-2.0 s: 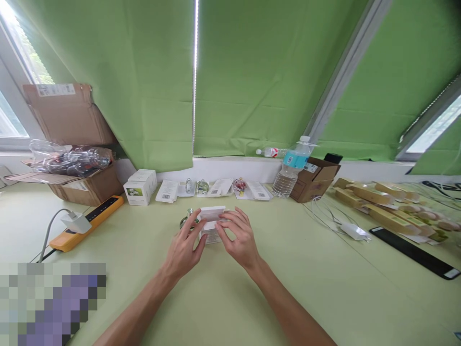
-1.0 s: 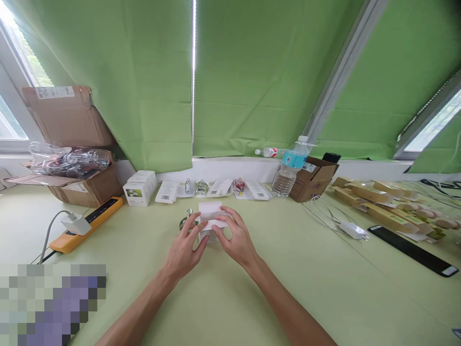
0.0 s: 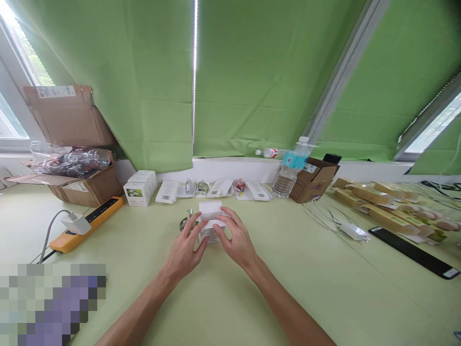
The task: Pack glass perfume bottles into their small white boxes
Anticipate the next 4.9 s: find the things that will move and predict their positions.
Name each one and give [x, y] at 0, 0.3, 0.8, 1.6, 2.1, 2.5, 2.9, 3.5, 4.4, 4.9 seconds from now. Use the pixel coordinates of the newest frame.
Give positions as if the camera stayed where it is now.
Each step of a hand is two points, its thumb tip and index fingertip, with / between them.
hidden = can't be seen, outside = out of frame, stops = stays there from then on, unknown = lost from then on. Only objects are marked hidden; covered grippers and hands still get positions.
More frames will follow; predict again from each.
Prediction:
left hand: [206, 238]/[210, 222] [206, 238]/[209, 221] [203, 236]/[204, 220] [199, 230]/[192, 211] [201, 235]/[187, 211] [198, 240]/[190, 213] [193, 235]/[192, 217] [194, 232]/[194, 220] [194, 231]/[194, 220] [195, 227]/[192, 216]

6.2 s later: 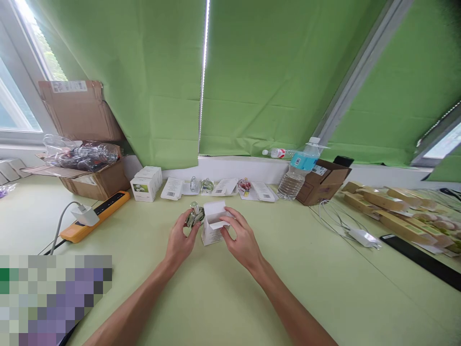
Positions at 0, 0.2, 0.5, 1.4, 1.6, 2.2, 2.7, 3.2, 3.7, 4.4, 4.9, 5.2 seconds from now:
small white cardboard box: [213, 224] [213, 224] [213, 224] [211, 226] [211, 227] [208, 228] [209, 229] [207, 236] [207, 238] [206, 240] stops
glass perfume bottle with silver cap and green cord: [194, 216] [194, 216] [194, 215] [193, 215] [193, 214] [186, 208] [187, 207] [201, 215] [204, 217] [203, 217] [206, 219] [208, 224]
left hand: [198, 223]/[195, 210] [197, 222]/[193, 209] [197, 221]/[192, 208] [197, 221]/[192, 207] [197, 221]/[192, 206] [188, 213]/[181, 200] [190, 216]/[182, 202] [200, 224]/[197, 213] [202, 226]/[200, 212] [203, 225]/[201, 213] [203, 226]/[203, 212] [204, 229]/[205, 213]
right hand: [225, 228]/[220, 219] [225, 227]/[219, 219] [225, 228]/[219, 220] [223, 231]/[216, 224] [222, 232]/[215, 225] [221, 234]/[213, 227] [219, 234]/[212, 227] [217, 236]/[209, 227] [214, 239]/[206, 229] [212, 240]/[206, 229] [220, 231]/[217, 223] [219, 233]/[219, 216]

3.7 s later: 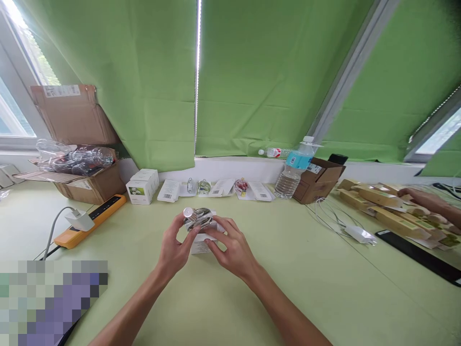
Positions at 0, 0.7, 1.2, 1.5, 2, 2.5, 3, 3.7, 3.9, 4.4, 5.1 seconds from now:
glass perfume bottle with silver cap and green cord: [199, 218] [199, 218] [201, 221] [203, 225] [206, 228] [207, 227] [208, 226] [208, 228] [208, 229] [210, 234] [210, 233]
left hand: [198, 228]/[195, 214] [198, 227]/[196, 215] [199, 228]/[198, 214] [200, 231]/[200, 215] [205, 235]/[204, 221] [204, 234]/[203, 220] [202, 232]/[203, 219] [203, 234]/[205, 221] [204, 236]/[208, 225] [207, 240]/[213, 230] [207, 241]/[214, 231]
right hand: [209, 240]/[202, 231] [208, 242]/[202, 230] [215, 232]/[213, 225] [214, 234]/[214, 217] [212, 236]/[211, 221] [214, 236]/[213, 222] [215, 235]/[213, 217] [215, 235]/[210, 221] [212, 236]/[210, 228] [212, 234]/[212, 227] [214, 235]/[214, 232]

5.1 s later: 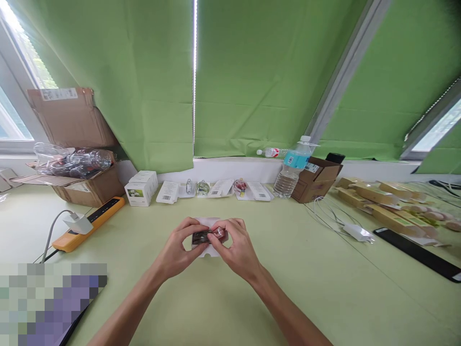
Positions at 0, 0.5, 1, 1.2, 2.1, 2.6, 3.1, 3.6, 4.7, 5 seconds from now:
small white cardboard box: [208, 241] [208, 241] [208, 242] [209, 243] [208, 236] [205, 229] stops
glass perfume bottle with silver cap and green cord: [209, 235] [209, 236] [210, 237] [211, 239] [213, 234] [219, 228] [219, 227] [217, 230] stops
left hand: [206, 243]/[212, 232] [206, 243]/[212, 231] [206, 244]/[213, 233] [208, 245]/[211, 235] [210, 258]/[196, 214] [203, 240]/[201, 233] [202, 237]/[200, 230] [203, 242]/[201, 235] stops
right hand: [213, 236]/[213, 233] [211, 239]/[211, 236] [209, 244]/[209, 235] [210, 247]/[211, 239] [215, 241]/[215, 235] [221, 234]/[219, 229] [222, 233]/[219, 229] [220, 237]/[215, 231] stops

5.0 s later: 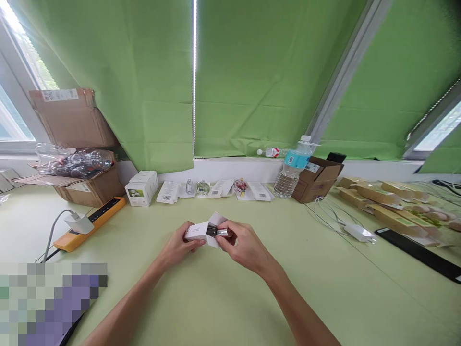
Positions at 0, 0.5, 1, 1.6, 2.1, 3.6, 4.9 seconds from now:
glass perfume bottle with silver cap and green cord: [216, 231] [211, 229] [210, 231] [211, 234] [207, 232] [204, 225] [203, 224]
right hand: [220, 238]/[217, 236] [220, 236]/[215, 234] [219, 235]/[216, 235] [221, 233]/[219, 239] [221, 233]/[218, 237] [219, 233]/[213, 229] [219, 232]/[210, 221]

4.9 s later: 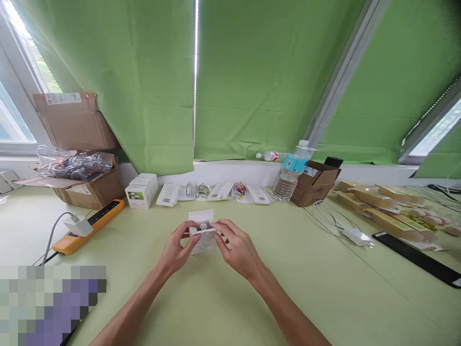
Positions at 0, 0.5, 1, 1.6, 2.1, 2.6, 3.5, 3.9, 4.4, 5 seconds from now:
right hand: [219, 235]/[210, 225] [218, 236]/[210, 228] [218, 235]/[211, 229] [217, 237]/[210, 224] [216, 237]/[210, 226] [211, 239]/[210, 226] [209, 245]/[212, 227] [209, 242]/[211, 226] [211, 240]/[210, 229] [219, 244]/[212, 235]

